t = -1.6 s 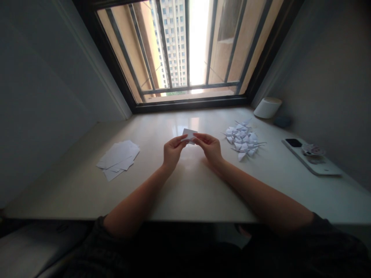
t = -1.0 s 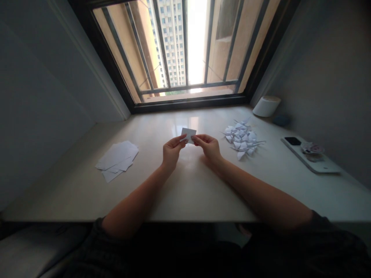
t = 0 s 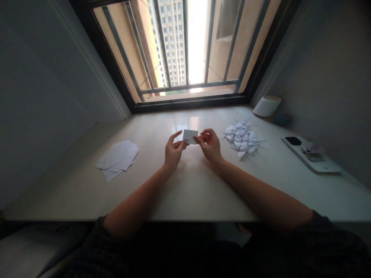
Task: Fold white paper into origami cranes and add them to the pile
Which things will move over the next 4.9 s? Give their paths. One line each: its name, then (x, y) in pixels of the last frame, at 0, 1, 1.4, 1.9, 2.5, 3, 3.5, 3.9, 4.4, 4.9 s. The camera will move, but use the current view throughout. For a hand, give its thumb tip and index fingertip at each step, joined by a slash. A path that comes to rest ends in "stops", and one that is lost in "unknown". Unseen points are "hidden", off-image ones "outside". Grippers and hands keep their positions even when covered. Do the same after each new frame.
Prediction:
folded white origami paper: (190, 137) (189, 137) (190, 139) (192, 138) (188, 145) (185, 141) (186, 140) stops
left hand: (189, 140)/(182, 132) (192, 142)/(187, 136) (193, 143)/(189, 139) (196, 146)/(192, 142) (189, 141)/(187, 138) (182, 137)/(180, 136) (185, 140)/(181, 133) (184, 139)/(185, 134) stops
right hand: (195, 138)/(202, 135) (191, 142)/(196, 131) (195, 137)/(199, 127) (198, 136)/(204, 125) (191, 141)/(194, 130) (190, 143)/(191, 132) (191, 142)/(188, 139) (188, 148)/(186, 137) (190, 143)/(189, 135) (190, 142)/(188, 134)

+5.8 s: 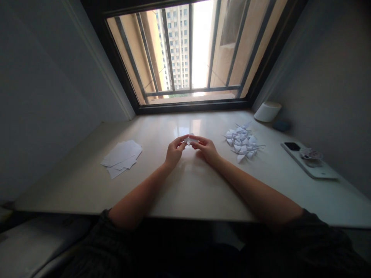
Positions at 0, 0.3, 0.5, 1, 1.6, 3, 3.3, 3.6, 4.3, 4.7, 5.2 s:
left hand: (188, 142)/(189, 136) (187, 142)/(188, 135) (188, 142)/(189, 134) (188, 142)/(188, 133) (191, 142)/(190, 137) (186, 140)/(184, 140) (186, 139)/(184, 140) (187, 140)/(184, 141) (187, 140)/(177, 142) stops

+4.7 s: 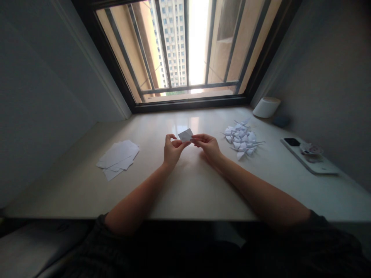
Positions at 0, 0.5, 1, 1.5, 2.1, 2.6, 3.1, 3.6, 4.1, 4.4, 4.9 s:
left hand: (189, 142)/(176, 139) (188, 142)/(177, 140) (187, 141)/(178, 141) (186, 140)/(177, 141) (186, 140)/(178, 140) (184, 140)/(177, 138) (189, 142)/(184, 132) (188, 141)/(186, 137) stops

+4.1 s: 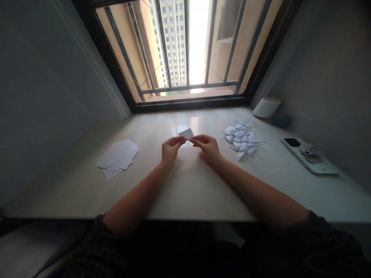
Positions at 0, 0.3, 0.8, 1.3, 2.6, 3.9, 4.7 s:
folded white origami paper: (186, 134) (186, 135) (186, 135) (186, 136) (188, 137) (189, 146) (190, 140)

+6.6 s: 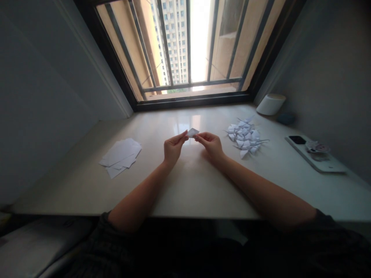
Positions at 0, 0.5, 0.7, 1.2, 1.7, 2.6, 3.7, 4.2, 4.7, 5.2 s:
left hand: (188, 137)/(186, 131) (187, 136)/(186, 131) (188, 137)/(187, 131) (185, 135)/(183, 126) (189, 137)/(187, 131) (191, 139)/(188, 133) (191, 139)/(190, 134) (191, 138)/(188, 133) (192, 140)/(190, 137) (192, 141)/(191, 138)

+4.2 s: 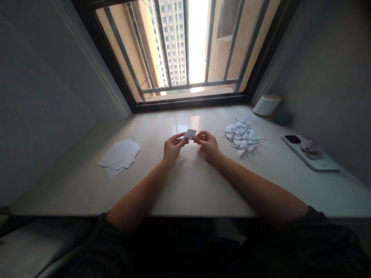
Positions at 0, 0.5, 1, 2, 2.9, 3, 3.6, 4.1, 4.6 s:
left hand: (189, 138)/(186, 133) (190, 140)/(188, 138) (190, 141)/(189, 139) (192, 143)/(192, 145) (184, 136)/(183, 141) stops
right hand: (193, 138)/(199, 137) (195, 137)/(200, 135) (192, 138)/(191, 136) (193, 137)/(192, 137) (189, 141)/(191, 131) (190, 140)/(190, 134) (193, 136)/(191, 134) (192, 137)/(194, 135) (190, 140)/(191, 136)

